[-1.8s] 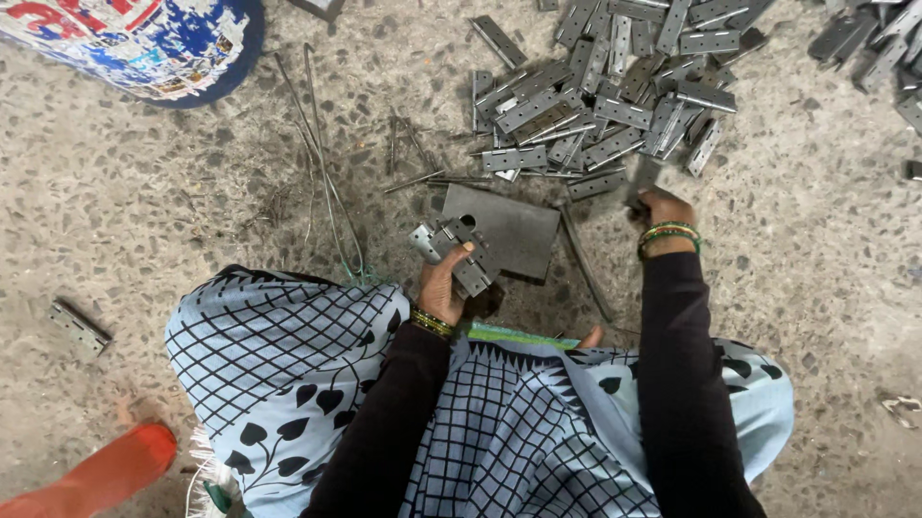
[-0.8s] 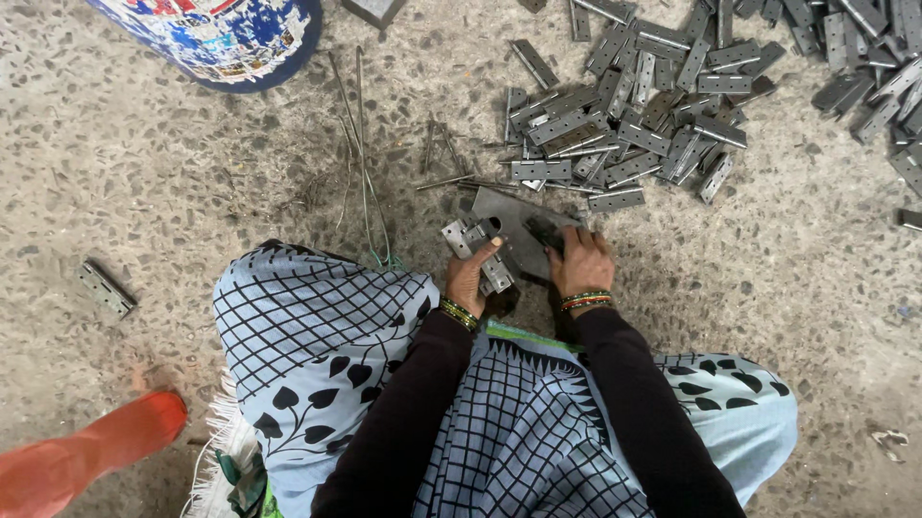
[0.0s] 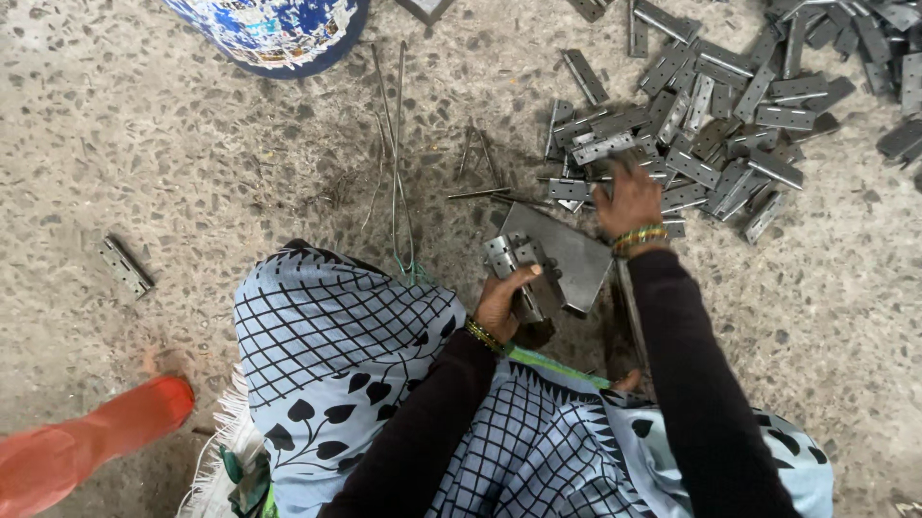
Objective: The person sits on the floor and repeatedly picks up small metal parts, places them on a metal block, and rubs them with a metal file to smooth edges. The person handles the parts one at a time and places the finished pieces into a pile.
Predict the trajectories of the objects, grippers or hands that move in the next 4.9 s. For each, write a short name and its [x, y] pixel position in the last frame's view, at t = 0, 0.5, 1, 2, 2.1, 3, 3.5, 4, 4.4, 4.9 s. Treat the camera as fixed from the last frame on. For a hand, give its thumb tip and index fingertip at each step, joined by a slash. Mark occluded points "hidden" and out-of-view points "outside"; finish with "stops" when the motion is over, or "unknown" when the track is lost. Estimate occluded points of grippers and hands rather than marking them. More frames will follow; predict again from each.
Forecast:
bunch of steel hinges: [519, 273] [513, 275] [505, 271] [509, 267] [512, 268] [519, 266] [548, 266] [556, 270] [547, 276] [555, 270]
metal file rod: [631, 309] [631, 309] [631, 309] [631, 309] [631, 309] [631, 309] [618, 288] [820, 231] [575, 272] [569, 278]
steel hinge: hidden [610, 191] [699, 242] [579, 270] [558, 275] hidden hidden hidden hidden hidden
left hand: [535, 271]/[536, 258] [529, 267]/[529, 258] [522, 272]/[522, 265] [530, 261]/[520, 261] [535, 263]/[525, 257] [547, 273]/[536, 252] [566, 288]/[558, 246] stops
right hand: [591, 188]/[604, 160] [592, 246]/[607, 210] [691, 256]/[729, 234] [594, 280]/[601, 275] [574, 289]/[580, 278] [542, 312]/[549, 287] [620, 308]/[647, 306] [789, 338]/[738, 330] [591, 323]/[592, 323] [572, 324]/[590, 317]

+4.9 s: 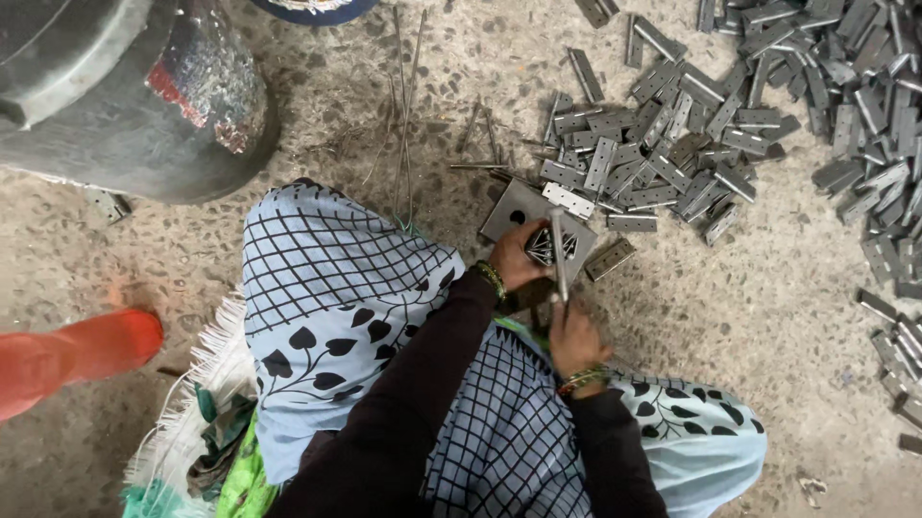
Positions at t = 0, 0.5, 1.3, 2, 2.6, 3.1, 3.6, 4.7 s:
bunch of steel hinges: [549, 246] [545, 249] [514, 229] outside hidden hidden hidden hidden
metal file rod: [559, 256] [563, 257] [670, 255] [687, 291] stops
bunch of steel hinges: hidden hidden hidden hidden [515, 224] [504, 224] [514, 225] [486, 180]
tarnished steel hinge: [609, 259] [609, 259] [609, 259] [720, 339] [686, 271] [585, 202] [551, 195] hidden
shiny steel hinge: [568, 200] [568, 200] [568, 200] [568, 200] [568, 200] [568, 200] [568, 200] [597, 182]
left hand: [555, 270]/[554, 226] [556, 273]/[555, 232] [523, 228]/[522, 224] unknown
right hand: [560, 296]/[574, 294] [572, 288]/[584, 288] [668, 284]/[661, 302] [624, 256]/[660, 256] [645, 249]/[642, 269] [568, 253]/[574, 255] [557, 258]/[555, 266] [583, 193]/[606, 179]

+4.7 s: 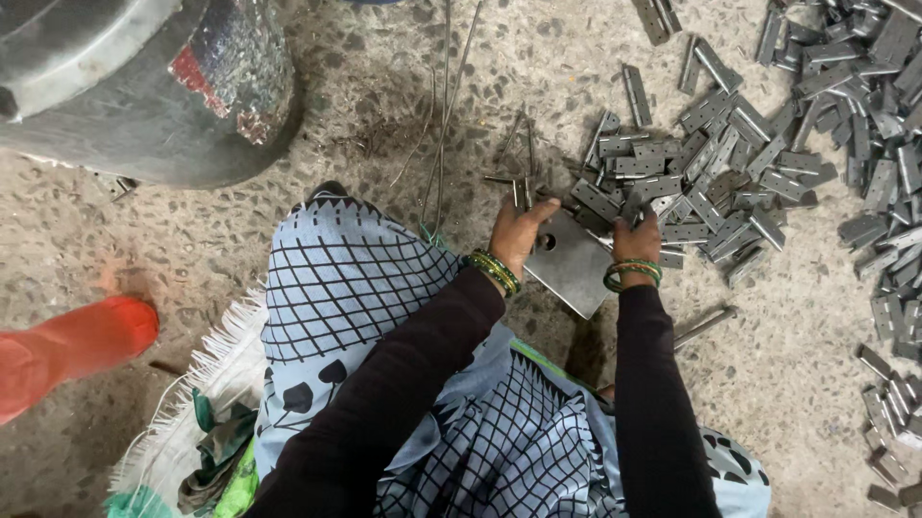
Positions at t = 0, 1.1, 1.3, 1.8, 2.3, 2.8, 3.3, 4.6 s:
bunch of steel hinges: [521, 196] [557, 251] [561, 256] [552, 239] [528, 207] [532, 212] [542, 223] [547, 224]
shiny steel hinge: [632, 207] [576, 267] [580, 275] [584, 249] hidden hidden hidden hidden
steel hinge: hidden hidden hidden hidden hidden [657, 210] [603, 289] [592, 260]
left hand: [553, 203]/[514, 204] [577, 276]/[544, 272] [576, 271]/[537, 271] [567, 235]/[555, 247] [550, 217]/[538, 228] [549, 221]/[545, 226] [558, 238]/[553, 241] [574, 239]/[551, 242]
right hand: [616, 217]/[643, 206] [577, 299]/[573, 289] [588, 300]/[572, 298] [602, 265]/[601, 265] [594, 201]/[615, 187] [670, 184]/[670, 182] [611, 292]/[602, 295] [593, 257]/[589, 256]

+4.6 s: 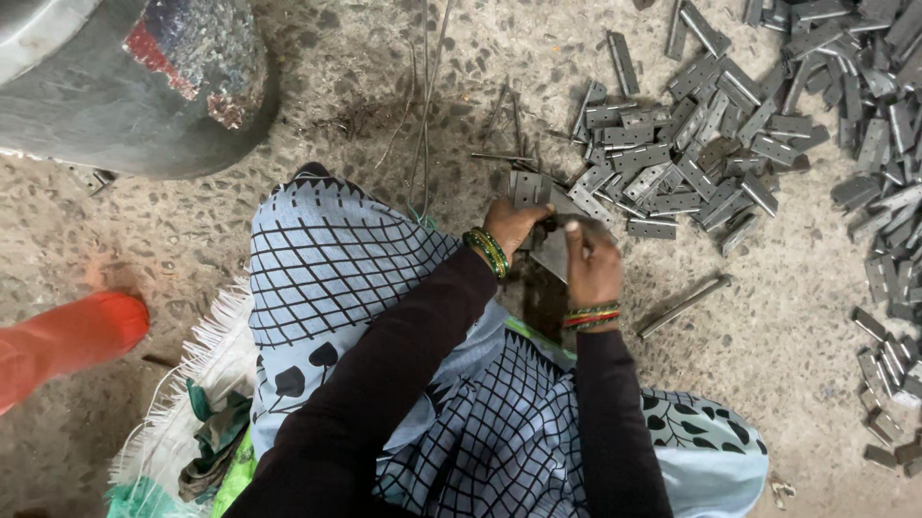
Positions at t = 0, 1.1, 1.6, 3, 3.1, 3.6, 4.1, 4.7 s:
bunch of steel hinges: [529, 194] [527, 198] [539, 207] [534, 202] [542, 211] [557, 208] [554, 216] [529, 210]
steel hinge: [573, 227] [579, 246] [585, 245] [578, 256] [576, 258] [589, 245] [580, 254] [748, 233]
left hand: [556, 207]/[534, 212] [554, 214]/[547, 211] [568, 217]/[530, 205] [564, 216]/[546, 211] [571, 225]/[548, 209] [584, 231]/[568, 211] [581, 236]/[553, 228] [558, 189]/[547, 200]
right hand: [574, 224]/[572, 224] [578, 268]/[602, 247] [602, 252]/[607, 252] [603, 265]/[581, 252] [588, 267]/[562, 253] [605, 263]/[584, 266] [597, 273]/[585, 275] [682, 233]/[668, 209]

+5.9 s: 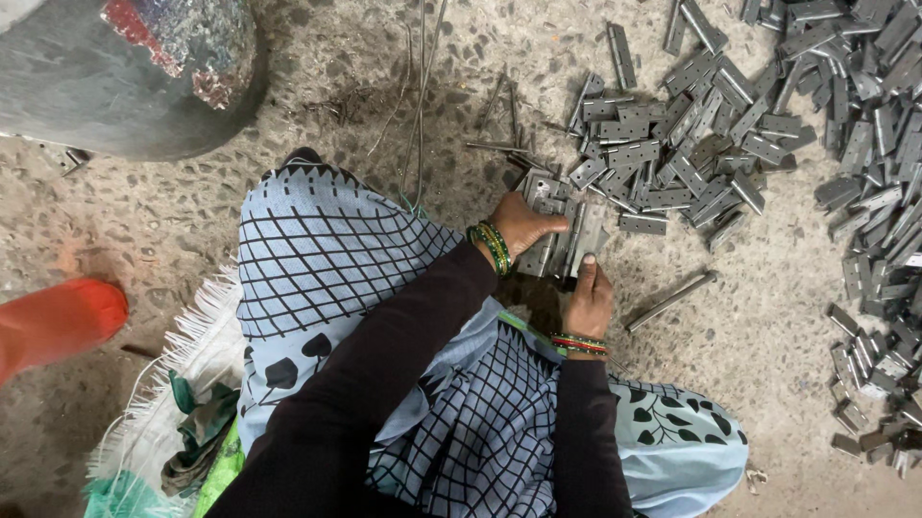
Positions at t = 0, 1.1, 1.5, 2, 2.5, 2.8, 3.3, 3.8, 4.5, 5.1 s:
bunch of steel hinges: [543, 223] [535, 196] [538, 196] [530, 199] [534, 199] [535, 200] [542, 205] [546, 208] [554, 224] [543, 213]
steel hinge: [643, 224] [643, 224] [640, 232] [648, 226] [575, 242] [597, 235] hidden hidden hidden hidden
left hand: [564, 227]/[540, 230] [565, 190]/[556, 187] [564, 194]/[555, 193] [556, 197]/[549, 198] [561, 198]/[538, 204] [562, 202]/[536, 206] [565, 199]/[560, 196] [575, 212]/[567, 203] [564, 207]/[555, 209] [526, 164]/[518, 178]
right hand: [591, 263]/[581, 267] [660, 220]/[677, 195] [638, 248]/[661, 240] [640, 231]/[681, 226] [566, 258]/[589, 255] [592, 248]/[616, 249] [591, 222]/[594, 201] [554, 242]/[575, 218] [565, 244]/[575, 247] [589, 278]/[597, 284]

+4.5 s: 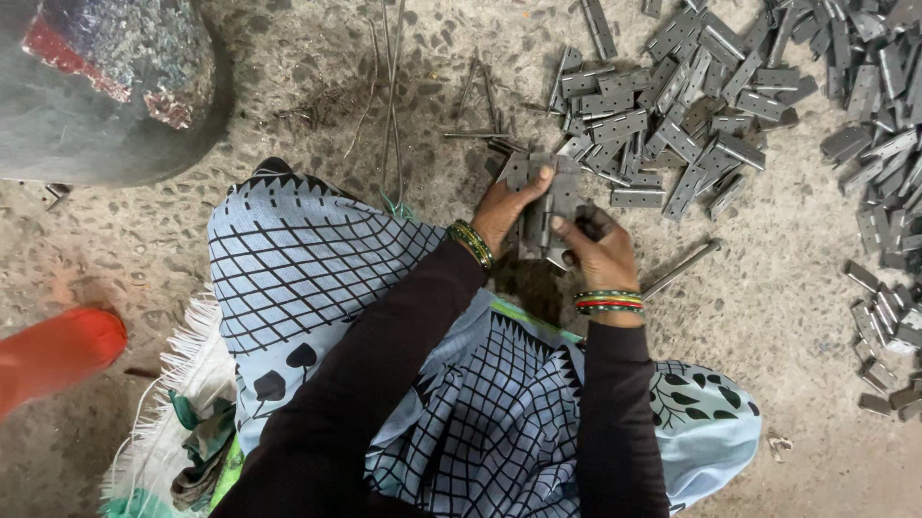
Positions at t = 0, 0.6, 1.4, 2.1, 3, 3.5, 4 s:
bunch of steel hinges: [542, 204] [531, 194] [531, 186] [524, 186] [540, 206] stops
steel hinge: [637, 199] [637, 199] [627, 196] [622, 211] [559, 216] hidden hidden
left hand: [548, 185]/[545, 189] [506, 145]/[505, 161] [544, 165]/[531, 172] [544, 171]/[536, 170] [560, 192]/[556, 199] [546, 179]/[539, 184] [560, 195]/[528, 187]
right hand: [553, 223]/[565, 225] [588, 256]/[597, 262] [631, 197]/[651, 171] [629, 212]/[639, 214] [571, 234]/[582, 207] [564, 219]/[569, 201] [568, 209]/[576, 192]

